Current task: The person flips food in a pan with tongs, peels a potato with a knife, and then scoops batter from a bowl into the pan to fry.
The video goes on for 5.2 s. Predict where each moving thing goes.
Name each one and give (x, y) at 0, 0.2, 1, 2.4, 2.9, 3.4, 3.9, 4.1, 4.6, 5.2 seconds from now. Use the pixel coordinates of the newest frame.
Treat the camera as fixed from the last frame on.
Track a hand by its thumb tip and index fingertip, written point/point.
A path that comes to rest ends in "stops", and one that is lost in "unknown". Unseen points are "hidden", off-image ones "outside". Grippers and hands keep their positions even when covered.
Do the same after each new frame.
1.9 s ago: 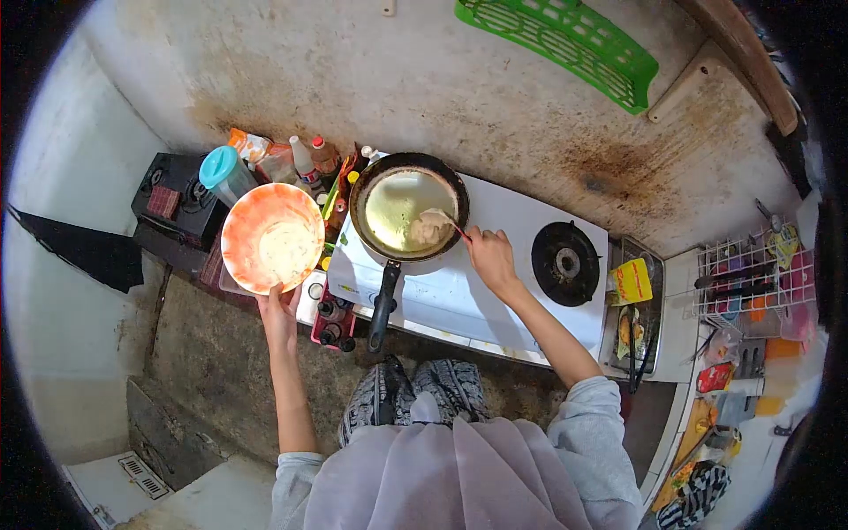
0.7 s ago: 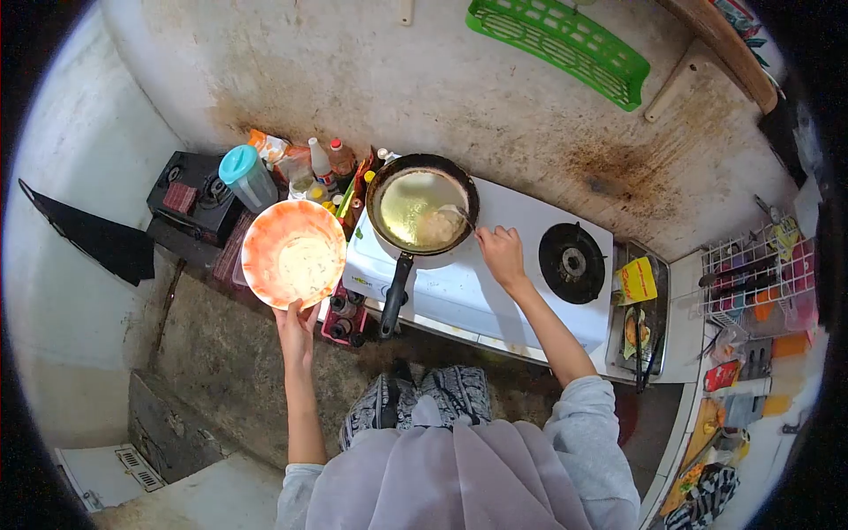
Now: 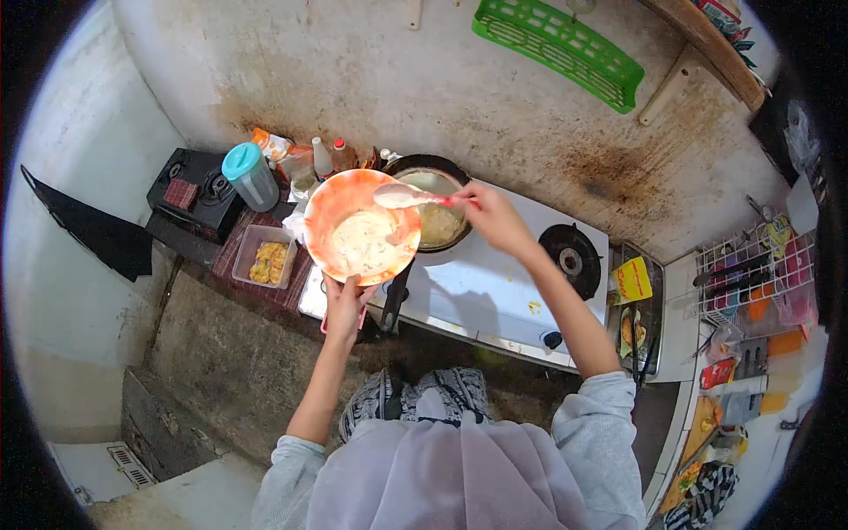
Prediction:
orange plastic bowl: (362, 227) (374, 225) (373, 223) (279, 213) (274, 235) (277, 239) (329, 214) (338, 211) (341, 210) (352, 208)
red-handled spoon: (421, 199) (404, 197) (374, 246) (418, 191) (411, 183) (403, 189) (355, 183) (351, 188) (351, 198) (374, 223)
left hand: (358, 275)/(337, 254) (369, 278)/(342, 253) (371, 272)/(341, 252) (290, 246)/(272, 241) (284, 270)/(264, 267) (289, 275)/(268, 269) (332, 258)/(308, 245) (340, 259)/(315, 241) (331, 260)/(315, 237) (344, 257)/(319, 240)
right hand: (454, 199)/(460, 204) (431, 222)/(434, 213) (395, 244)/(390, 254) (436, 190)/(439, 193) (427, 188)/(434, 187) (422, 198)/(420, 191) (380, 180)/(387, 175) (376, 204)/(371, 193) (395, 210)/(373, 195) (392, 224)/(396, 225)

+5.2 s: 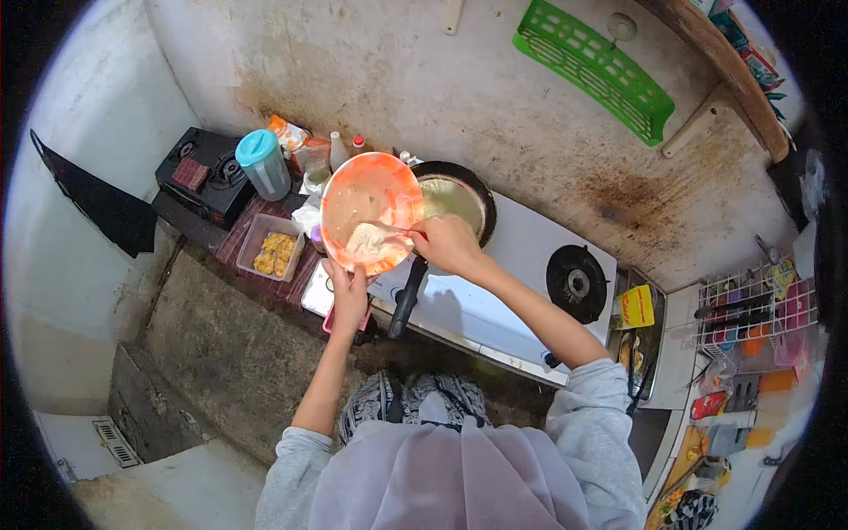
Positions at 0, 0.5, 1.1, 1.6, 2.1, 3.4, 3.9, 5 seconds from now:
orange plastic bowl: (372, 213) (359, 205) (329, 200) (282, 249) (290, 250) (285, 268) (288, 268) (332, 252)
red-handled spoon: (395, 232) (391, 196) (441, 181) (443, 191) (448, 195) (481, 209) (473, 214) (491, 217)
left hand: (360, 263)/(335, 242) (354, 251)/(333, 229) (330, 235)/(315, 223) (289, 286)/(270, 276) (295, 288)/(277, 276) (292, 306)/(273, 296) (293, 307)/(275, 294) (330, 297)/(310, 279)
right hand: (414, 236)/(417, 236) (427, 194)/(429, 197) (465, 183)/(462, 188) (459, 191)/(464, 196) (466, 192)/(469, 195) (499, 211)/(505, 218) (490, 215)/(496, 218) (511, 231)/(512, 232)

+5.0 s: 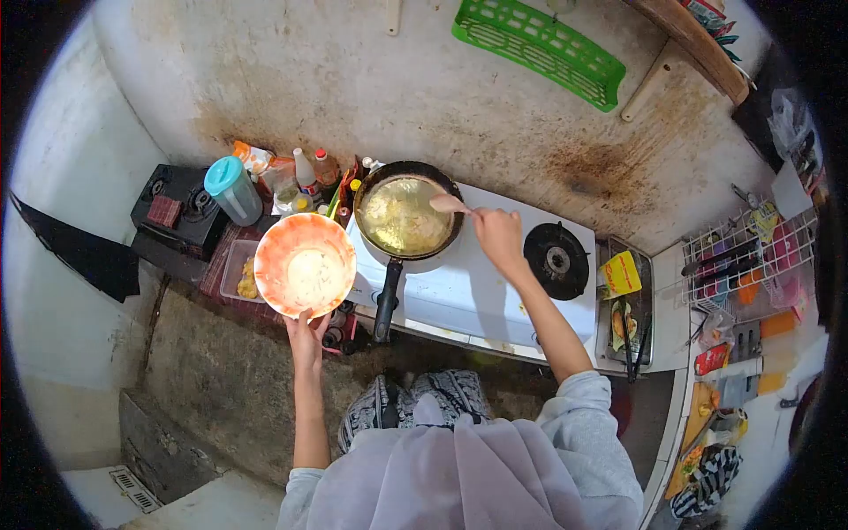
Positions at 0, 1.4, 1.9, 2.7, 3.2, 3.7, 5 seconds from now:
orange plastic bowl: (305, 265) (286, 265) (268, 282) (513, 291) (627, 377) (614, 274) (626, 286)
red-handled spoon: (454, 207) (394, 182) (410, 184) (552, 292) (626, 383) (613, 272) (615, 280)
left hand: (309, 309)/(288, 294) (298, 306)/(275, 296) (280, 322)/(259, 315) (472, 338)/(461, 310) (598, 394)/(597, 376) (595, 297)/(584, 280) (693, 419)/(701, 411)
right hand: (476, 217)/(478, 218) (420, 182)/(421, 182) (425, 190)/(428, 192) (599, 301)/(601, 305) (639, 421)/(651, 413) (641, 409)/(642, 400) (691, 448)/(701, 449)

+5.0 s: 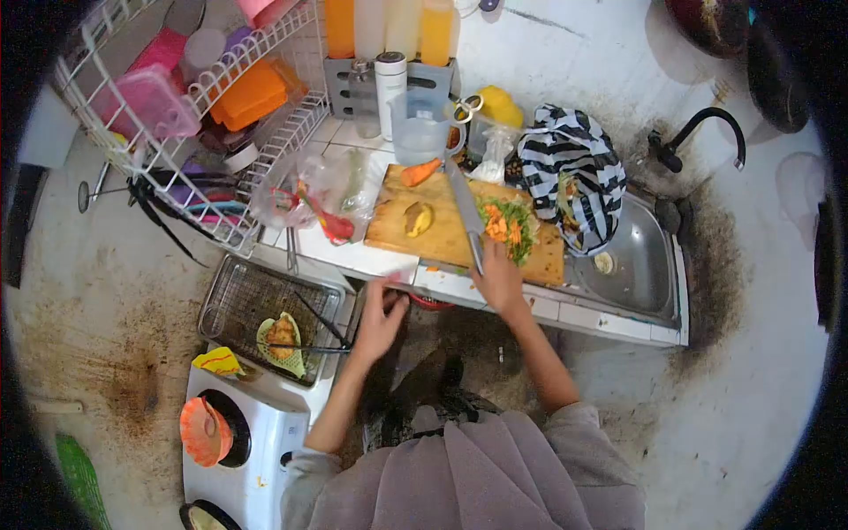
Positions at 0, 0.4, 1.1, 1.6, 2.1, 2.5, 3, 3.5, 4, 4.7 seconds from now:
large kitchen knife: (466, 215) (485, 215) (434, 208) (424, 208) (422, 206) (422, 205) (439, 187) (478, 194) (560, 185) (558, 196)
potato: (419, 220) (421, 216) (459, 201) (459, 210) (459, 208) (464, 210) (468, 218) (514, 211) (581, 219) (575, 206)
left hand: (403, 302)/(395, 279) (430, 225)/(413, 198) (448, 193)/(464, 183) (458, 212)/(457, 206) (465, 213)/(461, 197) (476, 212)/(468, 196) (463, 203)/(468, 193) (506, 205)/(514, 209) (580, 200)/(582, 206) (577, 199)/(576, 198)
right hand: (476, 269)/(490, 239) (512, 275)/(515, 251) (499, 253)/(500, 213) (486, 254)/(493, 200) (487, 243)/(494, 192) (484, 247)/(492, 197) (498, 242)/(500, 206) (522, 246)/(541, 206) (595, 236)/(601, 211) (601, 231)/(603, 200)

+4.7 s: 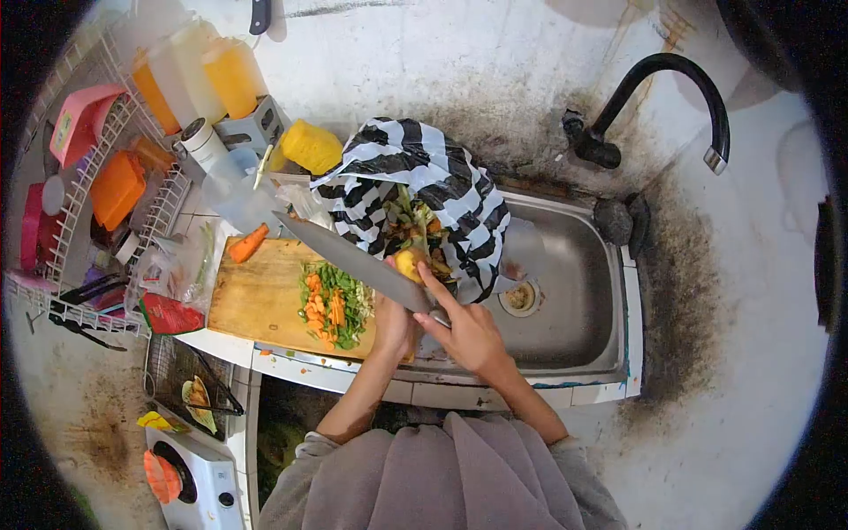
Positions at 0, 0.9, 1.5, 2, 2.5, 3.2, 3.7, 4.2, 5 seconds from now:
large kitchen knife: (362, 268) (355, 257) (352, 254) (351, 249) (356, 237) (352, 231) (376, 203) (355, 228) (349, 230)
left hand: (391, 267)/(404, 257) (389, 270)/(398, 256) (383, 268)/(395, 252) (381, 261)/(391, 248) (387, 249)/(400, 235) (388, 259)/(397, 245) (403, 256)/(408, 251) (415, 270)/(400, 231) (414, 277)/(398, 239)
right hand: (419, 319)/(428, 265) (413, 310)/(424, 260) (416, 305)/(419, 251) (420, 296)/(419, 249) (423, 293)/(428, 244) (413, 289)/(421, 245) (426, 272)/(438, 236) (427, 288)/(429, 244) (412, 286)/(424, 241)

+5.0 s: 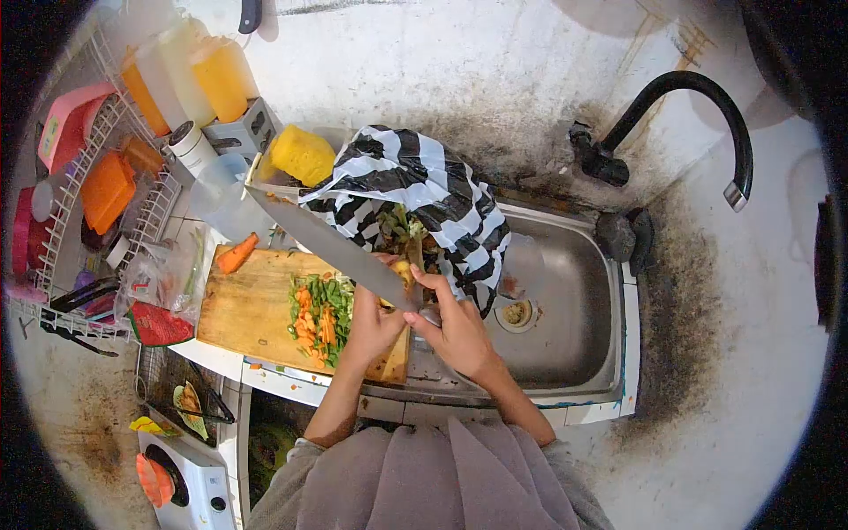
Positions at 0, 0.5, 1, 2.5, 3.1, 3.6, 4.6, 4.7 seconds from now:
large kitchen knife: (339, 253) (332, 261) (330, 242) (374, 219) (359, 243) (322, 296) stops
potato: (399, 277) (388, 275) (386, 285) (364, 289) (379, 291) (380, 278) (371, 280) (367, 279)
left hand: (408, 302)/(392, 262) (397, 304)/(380, 264) (400, 302)/(376, 260) (353, 276)/(376, 264) (359, 271)/(383, 277) (362, 277)/(388, 270) (353, 291)/(369, 277) (349, 289)/(365, 276)
right hand: (406, 315)/(419, 266) (401, 316)/(409, 272) (401, 311)/(406, 264) (427, 295)/(443, 261) (417, 301)/(443, 243) (402, 342)/(402, 283) (393, 340)/(392, 285) (397, 343)/(390, 293)

